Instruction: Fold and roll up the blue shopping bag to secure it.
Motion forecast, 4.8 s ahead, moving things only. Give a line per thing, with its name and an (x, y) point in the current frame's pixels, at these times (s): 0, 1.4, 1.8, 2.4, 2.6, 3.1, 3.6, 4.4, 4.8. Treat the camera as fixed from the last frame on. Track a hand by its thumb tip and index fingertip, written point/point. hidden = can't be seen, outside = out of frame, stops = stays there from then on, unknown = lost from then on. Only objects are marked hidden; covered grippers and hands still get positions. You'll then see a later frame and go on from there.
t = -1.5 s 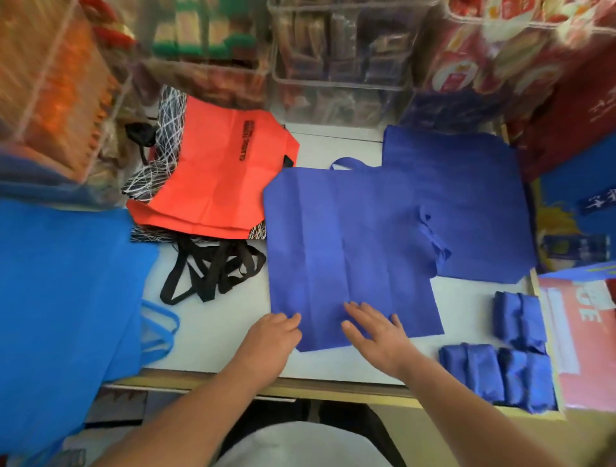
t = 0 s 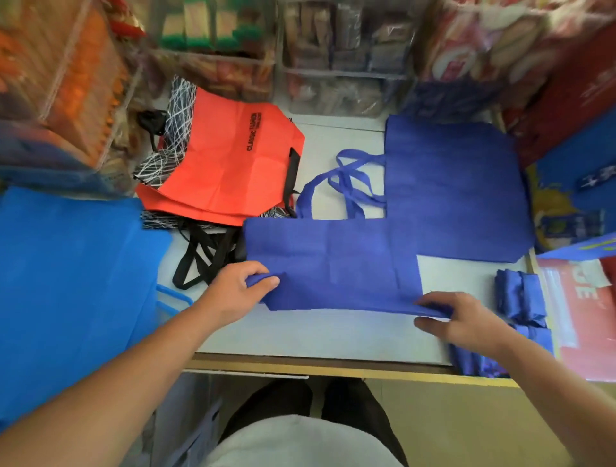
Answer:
dark blue shopping bag: (339, 266) (338, 283) (338, 289) (334, 282) (340, 268) (344, 234) (340, 238) (332, 276) (327, 274)
left hand: (274, 279)/(268, 287) (262, 318)/(279, 297) (273, 280)/(259, 282) (276, 302)/(286, 280) (282, 314)/(289, 292) (343, 327)/(328, 283) (323, 301)/(323, 285) (315, 300)/(318, 265) (308, 306)/(309, 273)
right hand: (416, 321)/(415, 314) (350, 326)/(353, 286) (410, 290)/(414, 296) (399, 261)/(414, 270) (411, 229)/(421, 223) (343, 249)/(355, 222) (345, 266)/(336, 262) (344, 272)/(350, 285) (327, 244)/(328, 222)

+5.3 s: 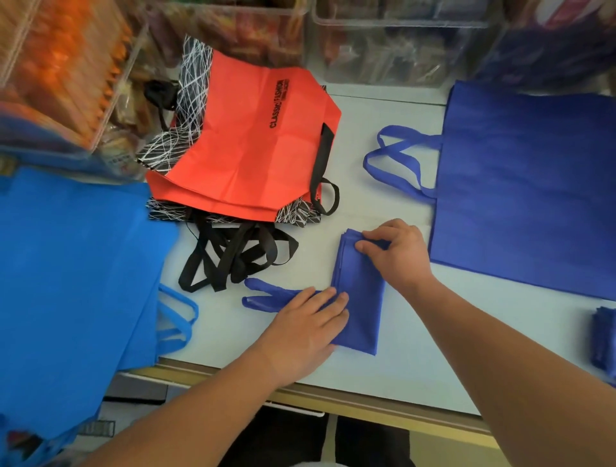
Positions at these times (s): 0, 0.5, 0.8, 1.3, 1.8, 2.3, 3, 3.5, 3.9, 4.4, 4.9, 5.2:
dark blue shopping bag: (358, 292) (356, 302) (353, 300) (353, 296) (359, 299) (356, 302) (394, 302) (390, 311) (385, 315) stops
left hand: (334, 345)/(342, 315) (347, 279)/(336, 278) (344, 288)/(336, 269) (348, 315)/(359, 286) (296, 339)/(301, 329) (315, 365)/(322, 305) (330, 355)/(326, 340) (363, 319)/(356, 320) (328, 296)/(325, 310) (332, 314)/(334, 309) (327, 333)/(314, 326) (332, 293)/(320, 306)
right hand: (358, 241)/(363, 234) (382, 260)/(360, 269) (366, 286)/(363, 268) (359, 277)/(359, 262) (352, 284)/(360, 262) (342, 298)/(357, 263) (386, 293)/(394, 263) (391, 299)/(392, 266) (363, 310)/(380, 289) (364, 302)/(375, 296) stops

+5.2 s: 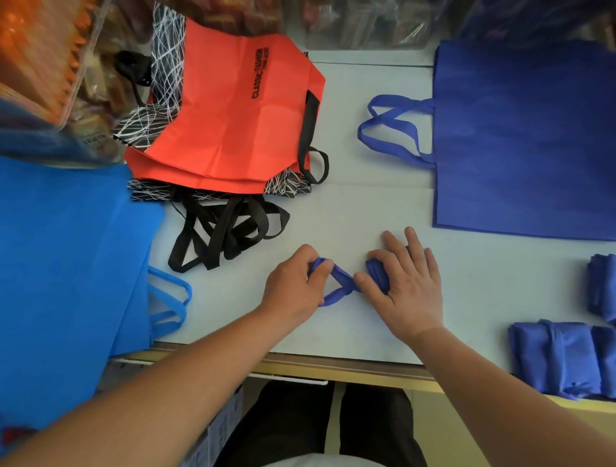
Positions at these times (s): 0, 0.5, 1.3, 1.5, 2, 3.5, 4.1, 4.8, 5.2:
dark blue shopping bag: (379, 279) (377, 280) (401, 289) (400, 295) (503, 347) outside outside outside outside
left hand: (328, 260)/(317, 275) (331, 269)/(321, 286) (327, 274)/(321, 294) (332, 269)/(327, 293) (436, 263)/(413, 284) (595, 304)/outside outside/(589, 319) outside outside
right hand: (361, 271)/(370, 259) (357, 284)/(373, 262) (391, 278)/(427, 252) (392, 272)/(410, 281) (512, 378)/(504, 344) outside outside outside outside

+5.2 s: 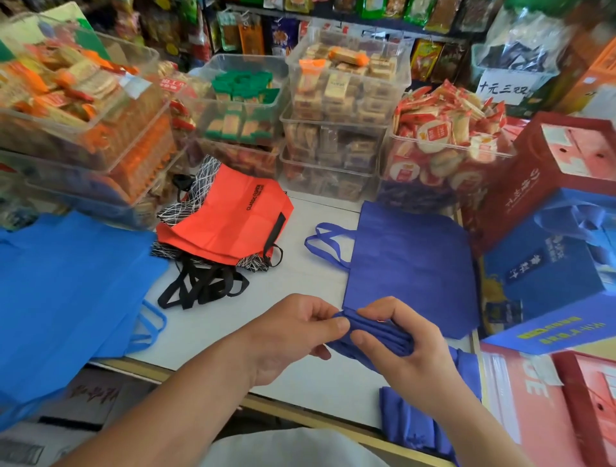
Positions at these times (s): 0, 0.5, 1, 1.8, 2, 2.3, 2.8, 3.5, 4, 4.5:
dark blue shopping bag: (375, 337) (367, 347) (361, 340) (365, 343) (368, 344) (364, 355) (371, 346) (352, 342) (388, 352) (423, 354)
left hand: (343, 322)/(343, 329) (344, 322)/(341, 326) (328, 317)/(333, 323) (345, 315)/(344, 319) (344, 323)/(344, 328) (344, 338)/(343, 351) (352, 326)/(346, 331) (340, 290)/(346, 292) (388, 343)/(385, 331) (416, 346)/(408, 343)
right hand: (354, 336)/(362, 323) (350, 341)/(356, 336) (341, 341)/(353, 329) (343, 344)/(354, 329) (348, 352)/(356, 326) (351, 356)/(353, 340) (355, 355)/(358, 330) (362, 319)/(362, 325) (408, 322)/(399, 341) (467, 352)/(459, 358)

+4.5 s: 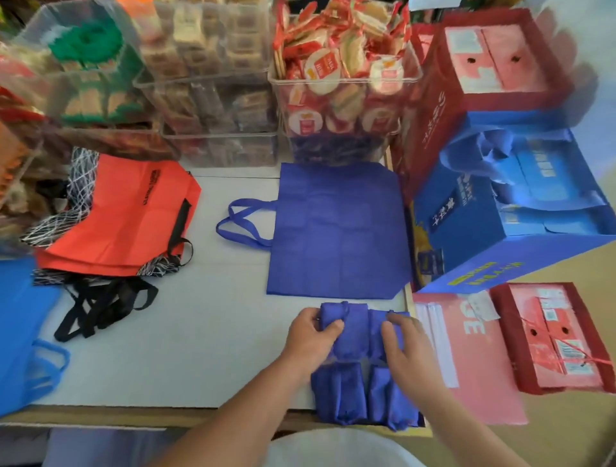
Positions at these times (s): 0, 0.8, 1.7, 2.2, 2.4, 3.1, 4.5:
dark blue shopping bag: (339, 229) (341, 229) (205, 286) (209, 312) (199, 317) (193, 322) (204, 336)
left hand: (337, 324)/(330, 322) (289, 280)/(277, 282) (136, 342)/(137, 324) (114, 380)/(131, 354) (113, 357)/(119, 353) (98, 320)/(99, 328) (130, 343)/(133, 322)
right hand: (385, 323)/(382, 328) (340, 287)/(337, 303) (205, 333)/(224, 313) (193, 355)/(215, 337) (190, 352)/(213, 336) (257, 308)/(262, 321) (263, 324)/(276, 327)

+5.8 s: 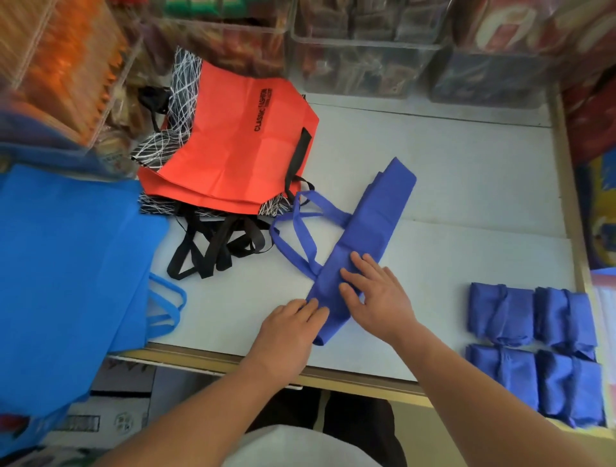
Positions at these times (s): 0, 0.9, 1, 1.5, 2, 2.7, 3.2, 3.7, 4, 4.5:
dark blue shopping bag: (362, 246) (354, 281) (351, 280) (347, 279) (343, 285) (336, 278) (339, 288) (339, 295) (360, 304) (367, 307)
left hand: (300, 355)/(319, 321) (342, 280)/(332, 241) (329, 285)/(329, 242) (330, 323)/(347, 289) (337, 268)/(331, 266) (339, 304)/(344, 270) (328, 312)/(323, 291) (295, 318)/(307, 316) (337, 350)/(336, 337) (304, 281)/(301, 299)
right hand: (346, 285)/(342, 270) (368, 262)/(374, 266) (365, 258)/(384, 236) (362, 242)/(365, 237) (367, 248)/(350, 271) (343, 271)/(341, 253) (341, 269)/(340, 246) (336, 278)/(334, 254) (362, 284)/(349, 260) (351, 310)/(360, 267)

